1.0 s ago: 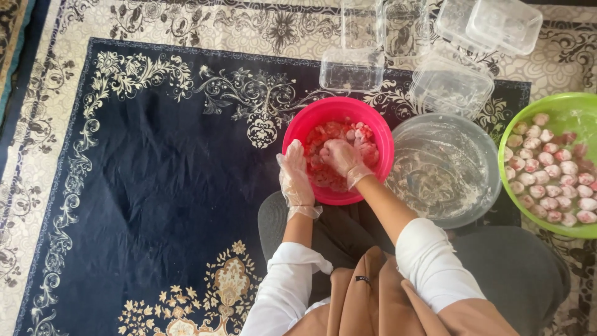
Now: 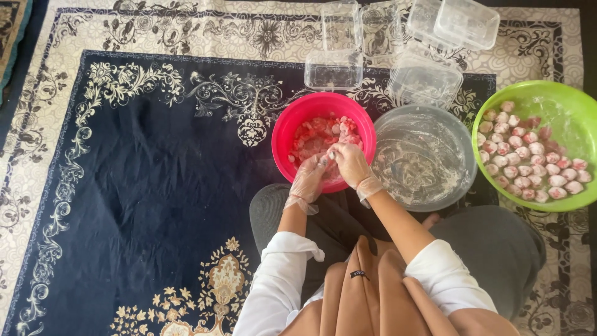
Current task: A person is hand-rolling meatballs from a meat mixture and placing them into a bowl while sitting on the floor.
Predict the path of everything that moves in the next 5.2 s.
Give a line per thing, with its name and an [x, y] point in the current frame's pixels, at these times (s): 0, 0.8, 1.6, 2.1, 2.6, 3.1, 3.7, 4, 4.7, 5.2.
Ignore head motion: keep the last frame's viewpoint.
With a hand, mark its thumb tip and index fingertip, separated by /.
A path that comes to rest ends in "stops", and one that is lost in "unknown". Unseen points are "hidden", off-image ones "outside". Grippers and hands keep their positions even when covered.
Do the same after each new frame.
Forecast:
small lump of pink meat mixture: hidden [330, 166] [332, 164] [336, 166] [334, 164] [335, 161] [319, 147] [320, 147] [348, 166] [375, 176]
left hand: [325, 157]/[332, 156] [333, 161]/[336, 158] [330, 160]/[332, 167] [335, 162]/[339, 163] [333, 159]/[337, 160] [336, 162]/[340, 168] [306, 144]/[318, 138] [303, 140]/[318, 139] [348, 179]/[350, 168] [375, 182]/[371, 174]
right hand: [329, 154]/[326, 150] [332, 163]/[331, 160] [334, 168]/[325, 155] [340, 160]/[333, 153] [336, 162]/[332, 156] [340, 150]/[336, 149] [350, 142]/[338, 126] [324, 154]/[317, 137] [347, 171]/[347, 161] [374, 178]/[369, 173]

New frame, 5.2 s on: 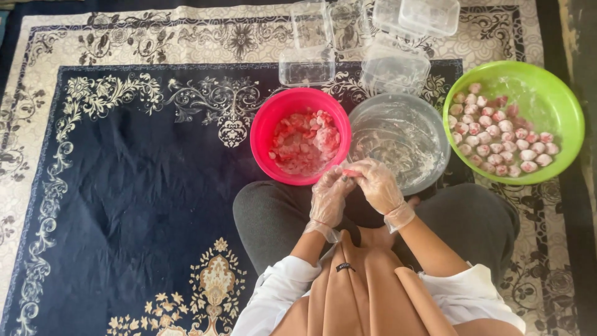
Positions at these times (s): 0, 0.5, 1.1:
right hand: [350, 175]/[345, 170] [341, 184]/[342, 170] [351, 182]/[349, 156]

